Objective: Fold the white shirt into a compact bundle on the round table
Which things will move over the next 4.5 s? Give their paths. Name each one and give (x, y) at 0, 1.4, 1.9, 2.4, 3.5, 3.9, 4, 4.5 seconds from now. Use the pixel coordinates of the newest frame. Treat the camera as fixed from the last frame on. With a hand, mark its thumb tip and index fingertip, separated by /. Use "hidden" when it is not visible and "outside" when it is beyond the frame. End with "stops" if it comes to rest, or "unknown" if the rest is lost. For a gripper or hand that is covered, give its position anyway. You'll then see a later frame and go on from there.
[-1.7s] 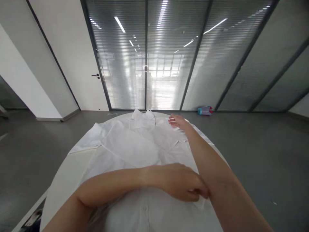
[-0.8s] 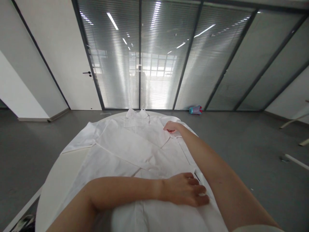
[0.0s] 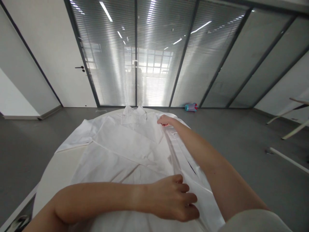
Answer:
white shirt: (135, 161) (126, 170) (126, 166) (124, 163) (126, 158) (120, 162) (120, 174) (122, 169)

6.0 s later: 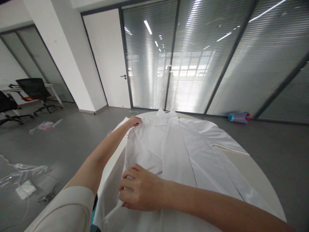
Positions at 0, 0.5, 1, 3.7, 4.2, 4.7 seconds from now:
white shirt: (155, 164) (165, 166) (169, 166) (167, 168) (168, 167) (170, 168)
right hand: (120, 202)/(126, 197) (156, 230)/outside outside/(164, 230) unknown

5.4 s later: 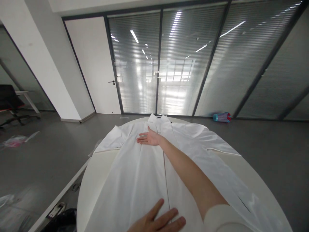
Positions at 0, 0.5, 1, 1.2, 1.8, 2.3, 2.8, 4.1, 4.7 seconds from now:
white shirt: (162, 174) (161, 170) (167, 183) (168, 187) (168, 191) (170, 209) (170, 211) (166, 172) (165, 174)
left hand: outside outside/(184, 229) (172, 171)/(174, 158) (174, 171)/(173, 155) outside outside outside (145, 172)/(142, 186) (142, 186)/(138, 189)
right hand: (148, 127)/(139, 136) (159, 120)/(152, 126) (184, 142)/(173, 148) (184, 149)/(175, 154) outside outside outside (192, 181)/(194, 190) (197, 192)/(193, 177)

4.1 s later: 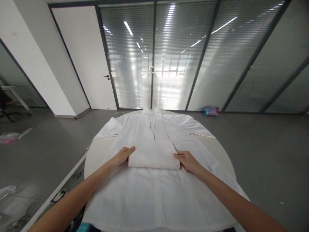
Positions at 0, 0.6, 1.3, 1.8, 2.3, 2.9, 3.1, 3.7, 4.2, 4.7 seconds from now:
left hand: (137, 147)/(135, 159) (135, 157)/(132, 161) (136, 148)/(135, 138) (152, 154)/(152, 144) (152, 156)/(149, 143) stops
right hand: (173, 154)/(175, 161) (176, 161)/(175, 153) (175, 149)/(172, 142) (155, 153)/(155, 145) (156, 154)/(158, 144) (156, 156)/(156, 146) unknown

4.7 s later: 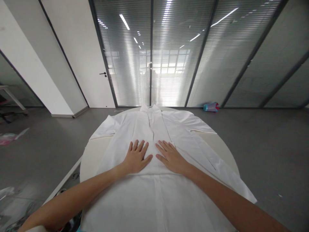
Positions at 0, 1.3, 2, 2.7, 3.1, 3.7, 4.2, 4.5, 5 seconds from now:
left hand: (151, 156)/(148, 143) (143, 123)/(143, 124) unknown
right hand: (156, 156)/(155, 145) (157, 124)/(157, 125) unknown

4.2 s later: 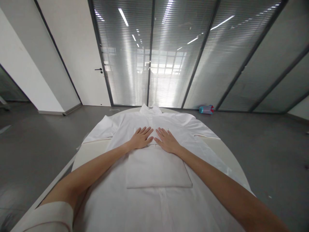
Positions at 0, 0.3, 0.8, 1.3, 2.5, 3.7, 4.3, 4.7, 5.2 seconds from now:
white shirt: (156, 155) (157, 154) (157, 155) (157, 156) (157, 150) (153, 137) stops
left hand: (152, 138)/(153, 130) (154, 132)/(154, 127) (149, 165)/(157, 154) (131, 170)/(133, 158) (133, 156)/(136, 153) (138, 136)/(133, 128) (141, 126)/(137, 128) (149, 124)/(147, 124) (149, 127)/(147, 127)
right hand: (154, 139)/(155, 130) (156, 130)/(155, 126) (169, 152)/(164, 147) (183, 167)/(179, 156) (181, 161)/(174, 147) (171, 136)/(171, 138) unknown

